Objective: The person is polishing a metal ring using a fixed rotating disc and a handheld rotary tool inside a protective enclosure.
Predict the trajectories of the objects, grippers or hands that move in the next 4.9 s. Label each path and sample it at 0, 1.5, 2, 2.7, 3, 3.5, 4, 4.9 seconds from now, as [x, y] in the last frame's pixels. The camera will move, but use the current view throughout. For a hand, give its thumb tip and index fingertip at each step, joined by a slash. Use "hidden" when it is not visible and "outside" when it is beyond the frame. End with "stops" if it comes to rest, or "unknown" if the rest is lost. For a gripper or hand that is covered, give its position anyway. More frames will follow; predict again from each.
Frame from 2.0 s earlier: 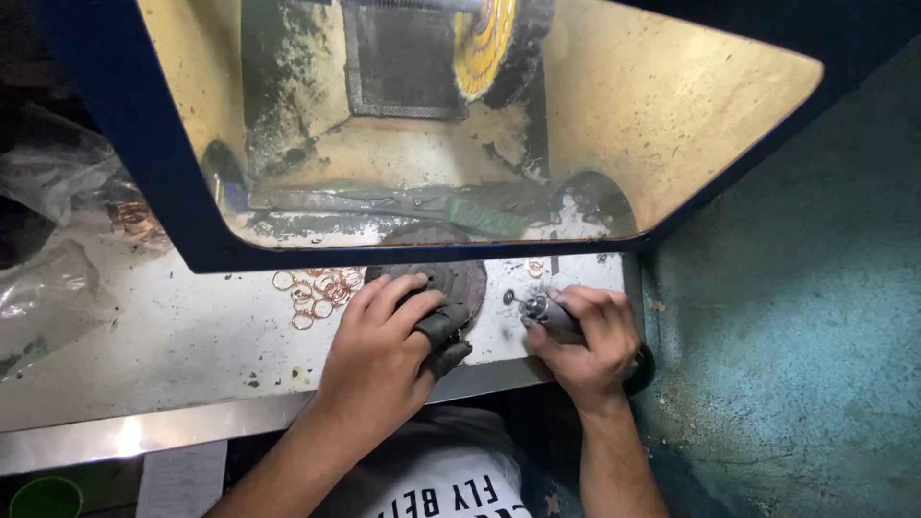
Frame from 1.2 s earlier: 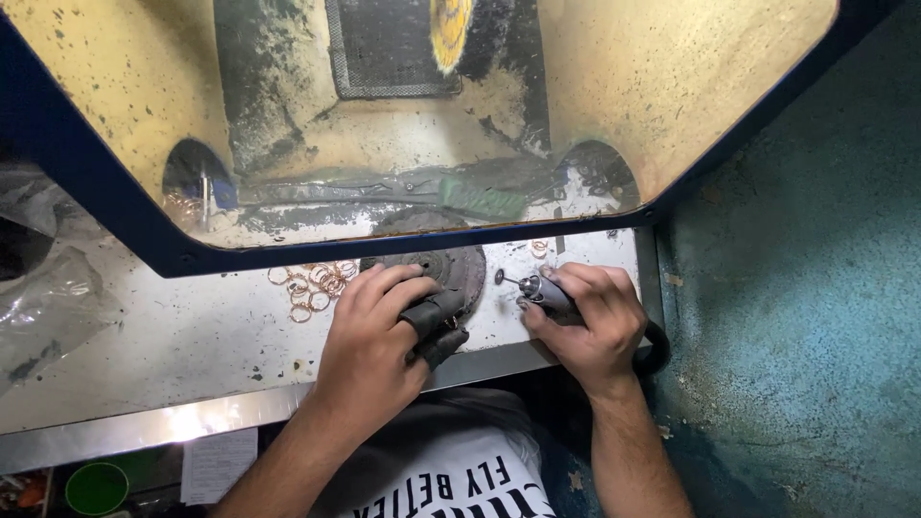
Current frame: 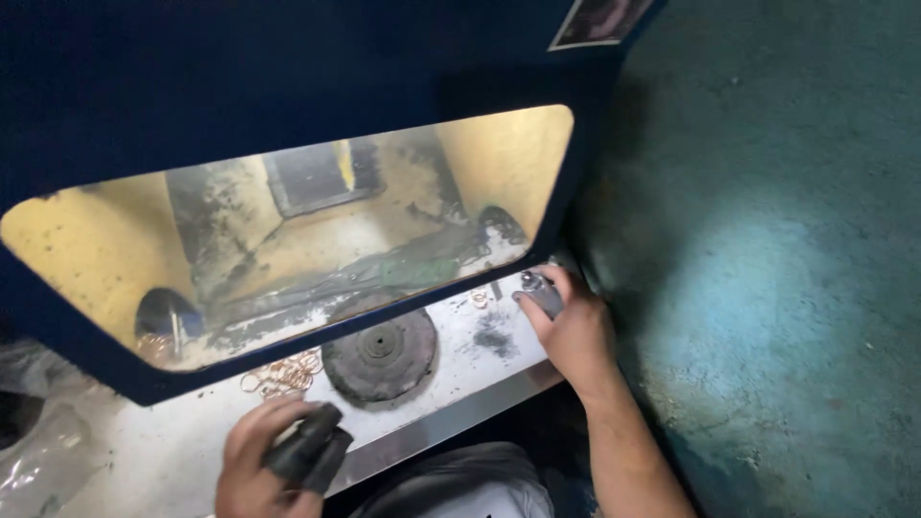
gray handheld rotary tool: [543, 295] [425, 370] [440, 355] [438, 349] [446, 338] [461, 341] [483, 305] [456, 373]
copper-colored metal ring: [479, 302] [401, 387] [408, 388] stops
left hand: [340, 441]/[317, 409] [395, 437]/[373, 388] [408, 410]/[394, 370] [418, 408]/[403, 375] [421, 398]/[411, 364] [421, 402]/[407, 380] [408, 407]/[405, 382] [413, 399]/[409, 370]
right hand: [522, 301]/[537, 277] [401, 378]/[413, 347] [412, 378]/[433, 331] [406, 381]/[433, 322] [421, 375]/[436, 312] [430, 377]/[456, 317] [462, 313]/[483, 291] [437, 386]/[443, 352]

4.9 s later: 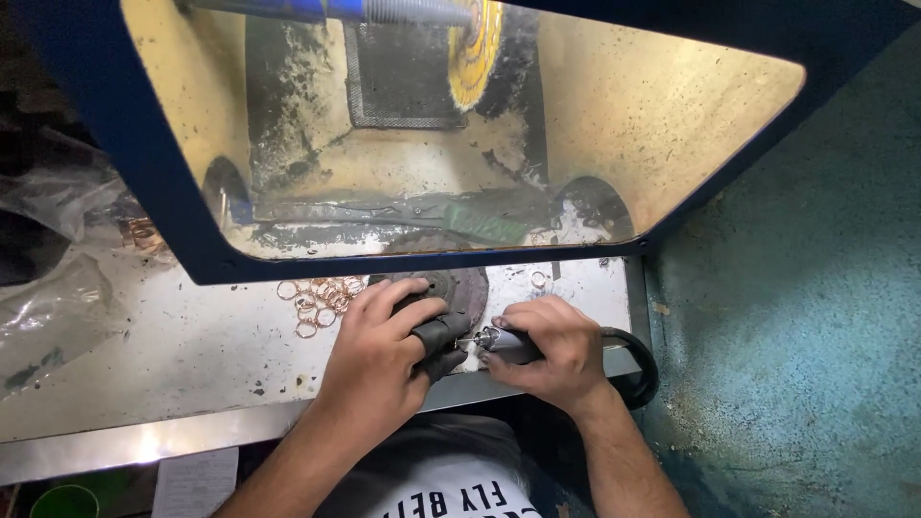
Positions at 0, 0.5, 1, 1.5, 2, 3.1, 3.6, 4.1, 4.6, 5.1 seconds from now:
left hand: [456, 356]/[460, 325] [435, 357]/[462, 322] [425, 362]/[455, 326] [426, 363]/[458, 322] [424, 363]/[458, 322] [423, 360]/[446, 331] [418, 362]/[440, 336] [423, 360]/[450, 329] stops

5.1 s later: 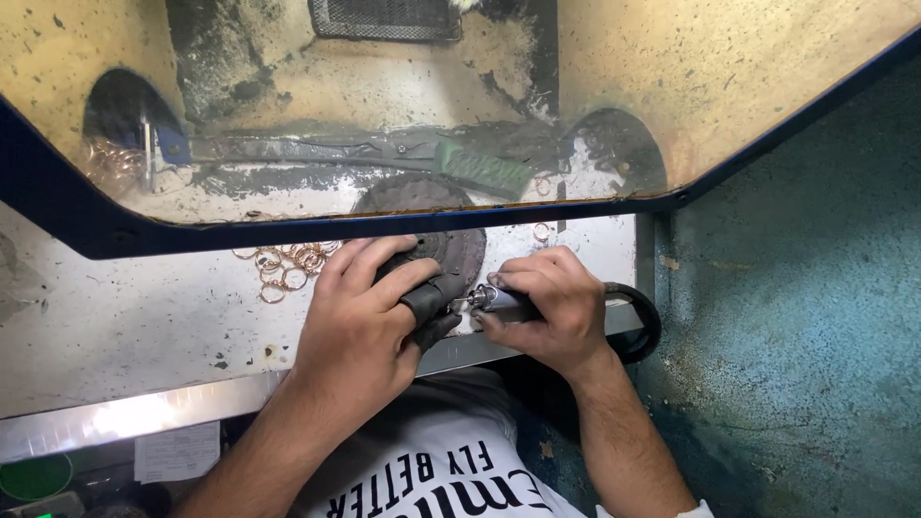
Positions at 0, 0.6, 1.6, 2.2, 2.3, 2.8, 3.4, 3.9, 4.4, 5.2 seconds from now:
gray handheld rotary tool: [505, 301] [556, 285] [553, 281] [552, 281] [552, 280] [560, 284] [607, 249] [575, 245] [467, 285] [507, 265]
copper-colored metal ring: [452, 307] [444, 304] [451, 309] [451, 307] [451, 305] [356, 280] hidden hidden hidden hidden
copper-colored metal ring: [541, 232] [541, 232] [541, 232] [541, 232] [541, 232] [541, 232] [541, 232] hidden hidden [450, 296]
left hand: [410, 329]/[443, 292] [438, 322]/[422, 301] [410, 338]/[419, 322] [412, 340]/[413, 324] [413, 342]/[412, 326] [362, 322]/[326, 253] [299, 327]/[242, 264] [346, 404]/[337, 378] [369, 407]/[352, 361] [420, 331]/[414, 312]
right hand: [476, 313]/[504, 278] [530, 296]/[571, 270] [527, 288]/[564, 264] [528, 287]/[563, 264] [528, 286]/[562, 263] [536, 283]/[563, 262] [579, 249]/[614, 217] [548, 252]/[564, 228] [446, 302]/[453, 257] [464, 298]/[509, 234]

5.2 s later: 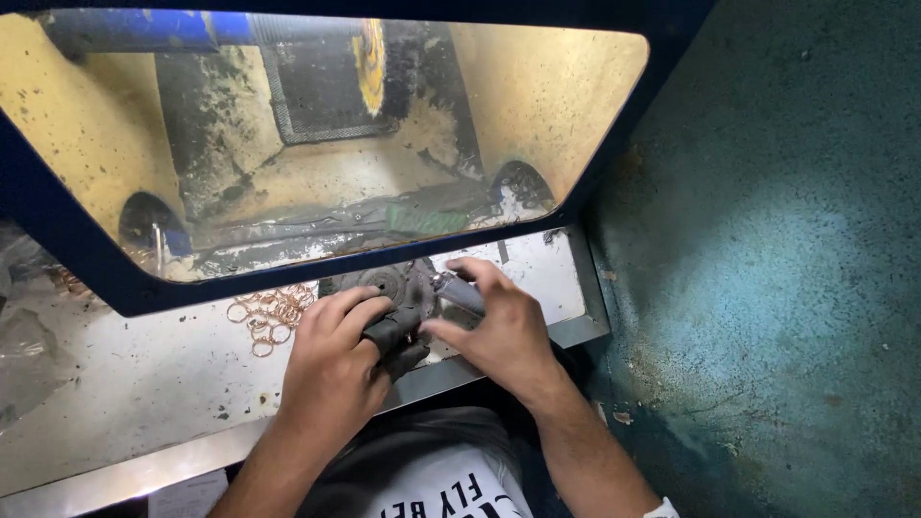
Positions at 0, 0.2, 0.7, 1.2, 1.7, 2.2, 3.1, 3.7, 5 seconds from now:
gray handheld rotary tool: [459, 294] [480, 271] [484, 272] [479, 306] [449, 297] [448, 286] [451, 290] [454, 285] [456, 328]
left hand: [394, 360]/[385, 344] [389, 363]/[387, 341] [402, 350]/[391, 331] [399, 341]/[394, 329] [400, 350]/[389, 333] [409, 345]/[389, 326] [408, 347]/[392, 331] [406, 346]/[393, 330] [386, 355]/[404, 324]
right hand: [428, 327]/[456, 268] [460, 276]/[478, 257] [460, 285]/[481, 254] [454, 312]/[479, 295] [415, 324]/[439, 273] [418, 325]/[437, 263] [421, 330]/[446, 271] [418, 330]/[449, 266] [435, 338]/[450, 310]

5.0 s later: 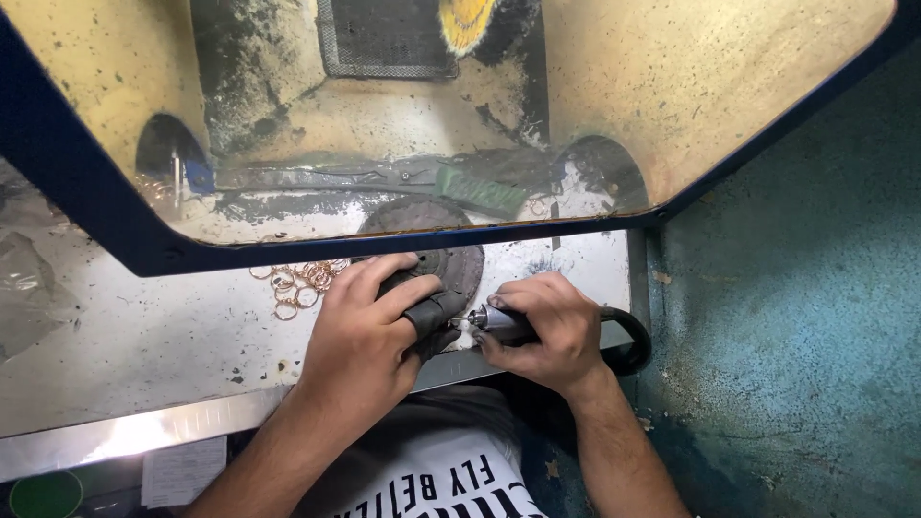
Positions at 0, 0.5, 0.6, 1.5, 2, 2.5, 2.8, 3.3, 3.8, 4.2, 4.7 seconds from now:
left hand: [420, 338]/[446, 308] [407, 345]/[431, 321] [405, 344]/[430, 320] [410, 338]/[451, 301] [411, 341]/[449, 307] [406, 344]/[435, 314] [405, 347]/[430, 320] [405, 346]/[425, 324] [404, 346]/[423, 324] [406, 342]/[443, 306] [406, 348]/[429, 323]

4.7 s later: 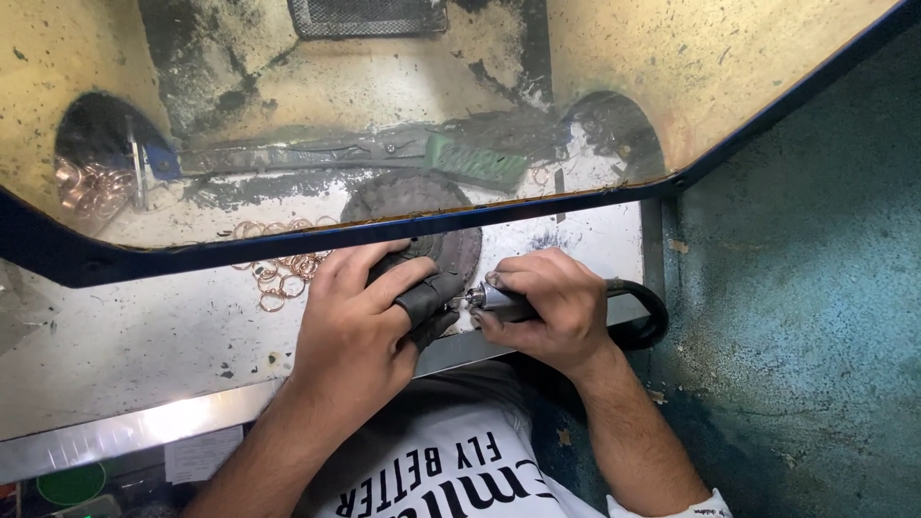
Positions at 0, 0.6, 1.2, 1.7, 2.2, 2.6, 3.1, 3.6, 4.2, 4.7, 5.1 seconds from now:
gray handheld rotary tool: [498, 298] [550, 282] [549, 280] [522, 299] [496, 296] [500, 301] [587, 206] [563, 204] [551, 230] [476, 267] [457, 281]
copper-colored metal ring: [540, 177] [540, 177] [540, 177] [540, 177] [540, 177] [540, 177] hidden hidden hidden [440, 295] [436, 296]
left hand: [400, 337]/[423, 309] [445, 319]/[430, 289] [437, 322]/[415, 301] [420, 323]/[442, 281] [395, 338]/[437, 281] [400, 333]/[432, 289] [371, 338]/[356, 290] [303, 330]/[256, 263] [273, 358]/[238, 323] [281, 357]/[222, 314] [291, 367]/[235, 316]
right hand: [475, 305]/[498, 278] [523, 289]/[560, 268] [524, 285]/[557, 265] [485, 310]/[517, 277] [470, 308]/[496, 276] [474, 313]/[495, 283] [566, 196]/[589, 162] [553, 206]/[567, 177] [518, 247]/[540, 233] [457, 286]/[456, 233] [447, 304]/[435, 253]

